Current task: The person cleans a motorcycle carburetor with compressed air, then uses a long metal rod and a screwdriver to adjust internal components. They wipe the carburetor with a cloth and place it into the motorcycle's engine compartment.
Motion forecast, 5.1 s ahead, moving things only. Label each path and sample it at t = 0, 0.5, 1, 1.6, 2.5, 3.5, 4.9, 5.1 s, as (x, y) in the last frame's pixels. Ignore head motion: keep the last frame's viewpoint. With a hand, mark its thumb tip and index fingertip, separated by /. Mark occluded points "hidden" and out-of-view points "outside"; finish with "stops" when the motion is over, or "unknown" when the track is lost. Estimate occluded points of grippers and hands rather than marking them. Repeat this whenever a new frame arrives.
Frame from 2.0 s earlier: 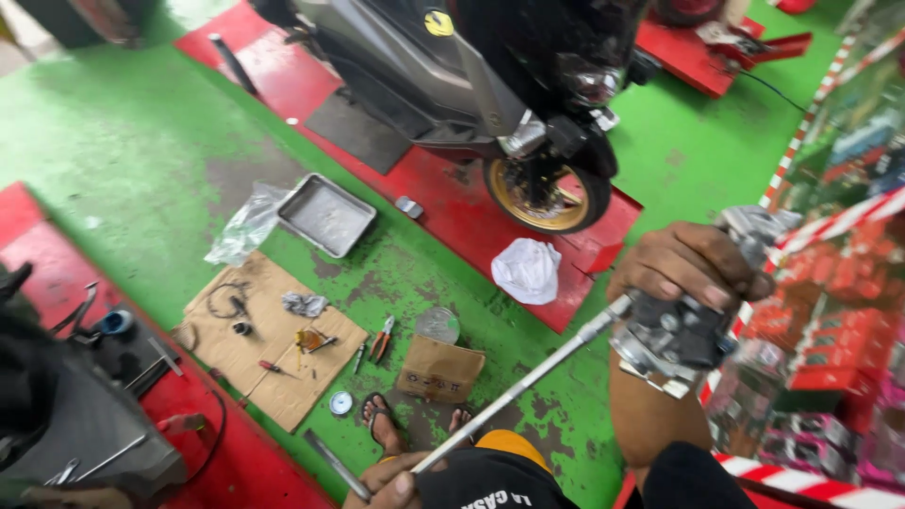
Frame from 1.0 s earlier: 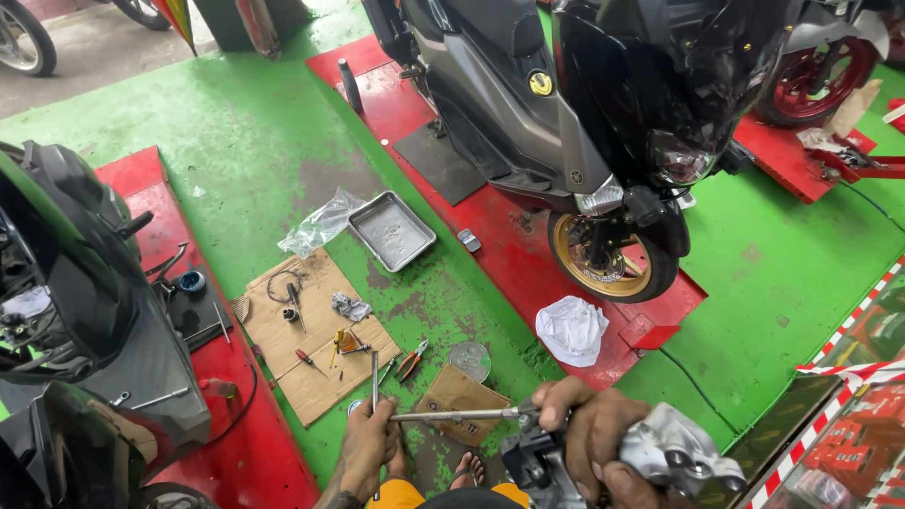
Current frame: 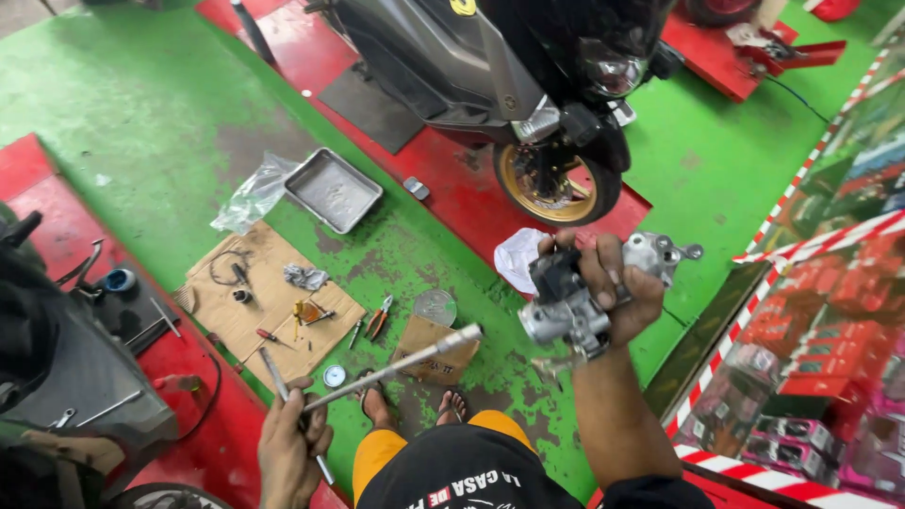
metal carburetor (throttle body): (591, 294) (602, 300) (531, 344) (542, 308) (518, 275) (641, 311) (554, 321) (565, 317)
long T-handle socket wrench: (385, 372) (441, 370) (400, 377) (421, 361) (391, 342) (456, 332) (437, 352) (431, 358)
left hand: (299, 390)/(313, 380) (333, 375)/(354, 368) (311, 357)/(302, 386) (344, 355)/(340, 369) (289, 350)/(289, 375) (321, 349)/(336, 338) (353, 371)/(356, 383) (343, 373)/(351, 381)
right hand: (626, 281)/(616, 284) (635, 288)/(624, 289) (536, 321)/(533, 334) (550, 301)/(555, 298) (535, 254)/(533, 277) (703, 301)/(682, 296) (581, 329)/(567, 289) (584, 316)/(585, 259)

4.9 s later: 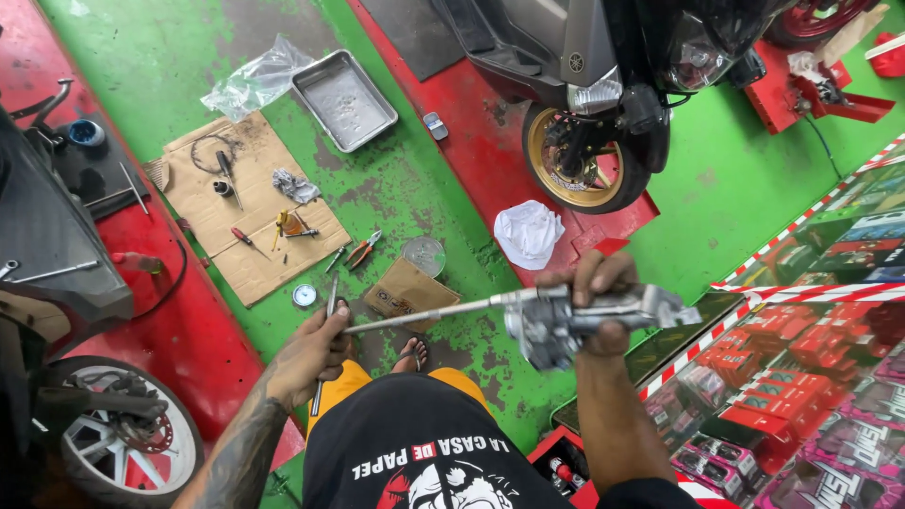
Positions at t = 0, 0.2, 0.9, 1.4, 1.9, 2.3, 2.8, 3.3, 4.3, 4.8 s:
metal carburetor (throttle body): (580, 320) (596, 320) (589, 269) (560, 244) (586, 263) (584, 287) (581, 298) (555, 286) (485, 354) (463, 375)
long T-handle socket wrench: (438, 312) (431, 318) (431, 306) (415, 276) (440, 305) (441, 316) (442, 327) (308, 310) (243, 254) (237, 257)
left hand: (348, 310)/(348, 323) (338, 310)/(345, 320) (349, 331)/(310, 344) (333, 297)/(292, 311) (376, 321)/(356, 329) (368, 306)/(357, 325) (362, 318)/(361, 324) (211, 343)/(227, 353) (278, 298)/(276, 295) (300, 308)/(297, 308)
right hand: (607, 337)/(601, 291) (618, 326)/(635, 267) (608, 226)/(608, 229) (568, 209)/(574, 220) (597, 235)/(601, 229) (594, 263)/(598, 250) (587, 271)/(594, 262) (565, 254)/(565, 270) unknown

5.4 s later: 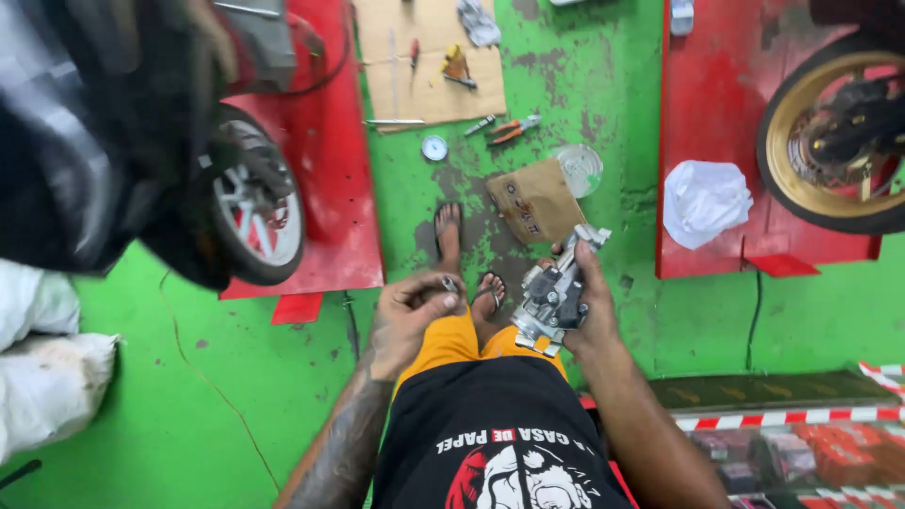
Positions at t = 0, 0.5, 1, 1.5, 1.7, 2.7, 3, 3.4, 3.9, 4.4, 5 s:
metal carburetor (throttle body): (554, 294) (365, 496) outside outside outside outside outside outside outside outside outside
small screw with spring: (450, 284) outside outside outside outside outside outside outside outside outside outside
left hand: (460, 297)/(456, 282) outside outside outside outside outside outside outside outside outside outside
right hand: (581, 245)/(553, 246) (361, 444)/(332, 440) outside outside outside outside outside outside outside outside outside

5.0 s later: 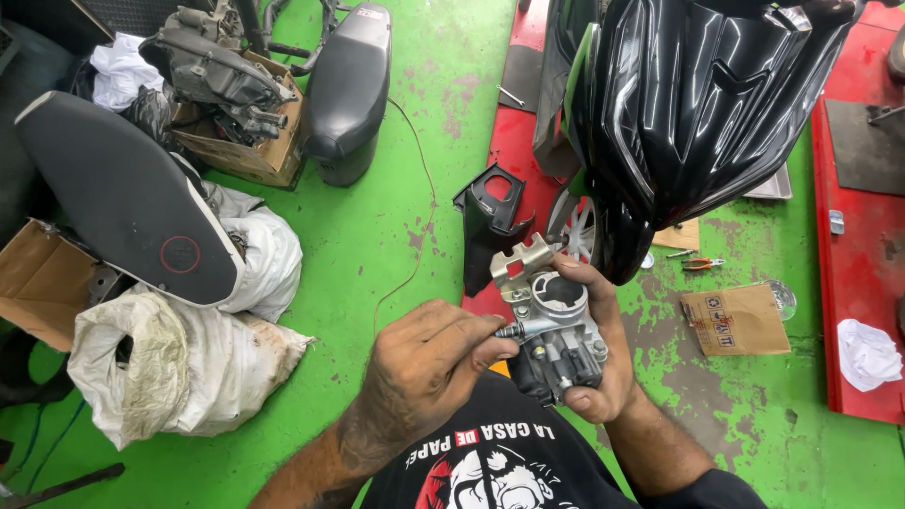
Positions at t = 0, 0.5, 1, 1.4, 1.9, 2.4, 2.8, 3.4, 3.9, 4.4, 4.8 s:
metal carburetor (throttle body): (552, 328) (544, 322) (548, 324) (555, 323) (577, 327) (571, 332) (574, 325) (569, 335) (569, 329) (555, 324) (571, 313)
small screw with spring: (506, 331) (499, 326) (507, 327) (520, 324) (531, 336) (531, 332) (531, 328) (527, 332) (525, 334) (509, 327) (528, 313)
left hand: (515, 346)/(500, 330) (484, 332)/(479, 344) (501, 337)/(483, 340) (508, 332)/(506, 318) (523, 349)/(527, 324) (524, 351)/(512, 325) (521, 339)/(516, 339) (542, 345)/(528, 324) (521, 341)/(511, 348) (505, 334)/(501, 341) (528, 326)/(521, 296)
right hand: (570, 395)/(564, 272) (552, 386)/(551, 271) (565, 385)/(554, 272) (571, 386)/(559, 272) (592, 397)/(585, 278) (594, 397)/(565, 283) (591, 392)/(580, 275) (610, 371)/(552, 272) (586, 392)/(567, 280) (558, 384)/(550, 282) (585, 365)/(565, 264)

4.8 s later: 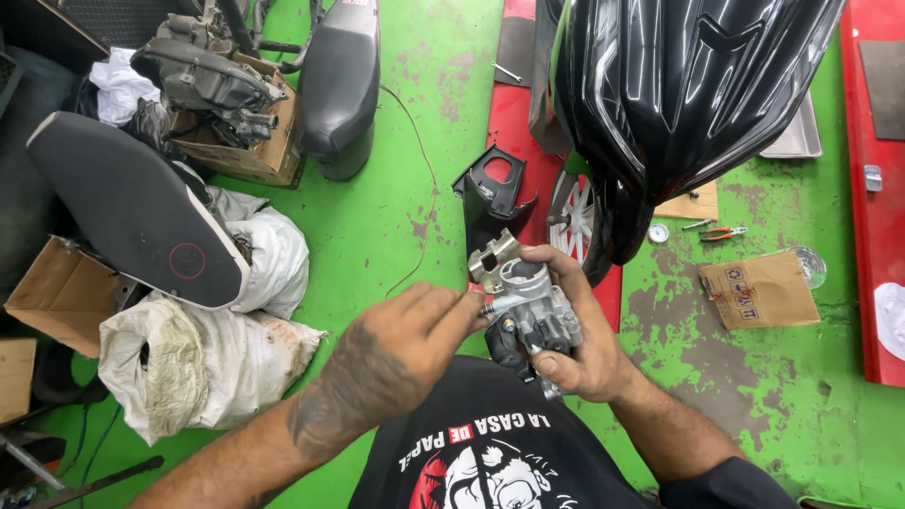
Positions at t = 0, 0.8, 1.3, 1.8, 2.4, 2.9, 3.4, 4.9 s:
metal carburetor (throttle body): (527, 308) (542, 309) (625, 299) (683, 292) (743, 325) (650, 323) (652, 411) outside
small screw with spring: (485, 310) (464, 314) (542, 302) (636, 286) (682, 311) hidden hidden hidden
left hand: (485, 323)/(478, 292) (465, 327)/(450, 318) (546, 313)/(528, 310) (645, 294)/(627, 288) (683, 307)/(659, 336) (606, 298)/(607, 281) unknown
right hand: (538, 363)/(525, 256) (547, 348)/(524, 255) (634, 337)/(604, 251) (685, 342)/(667, 246) (736, 376)/(746, 281) (654, 346)/(658, 273) (612, 428)/(690, 368) outside

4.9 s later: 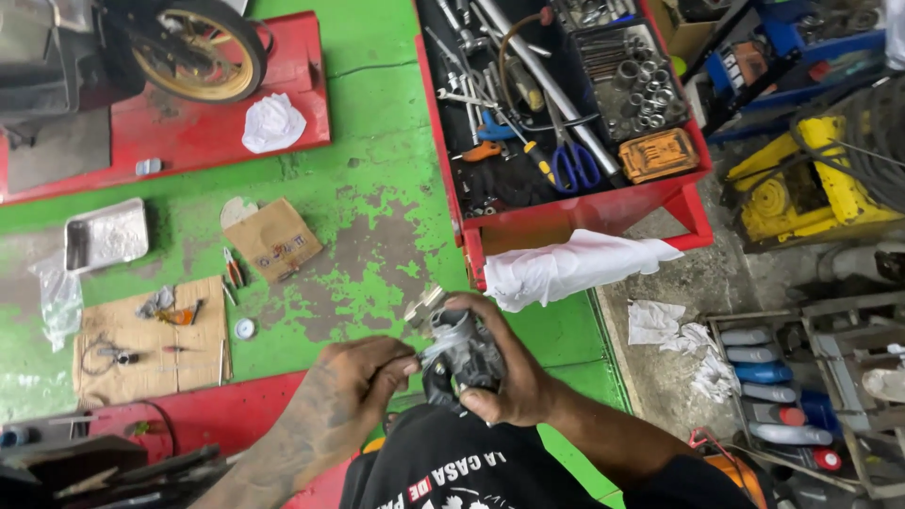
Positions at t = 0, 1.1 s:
metal carburetor (throttle body): (458, 349) (440, 326)
left hand: (417, 363)/(407, 383) (394, 340)/(394, 324)
right hand: (464, 395)/(448, 309) (442, 357)/(428, 283)

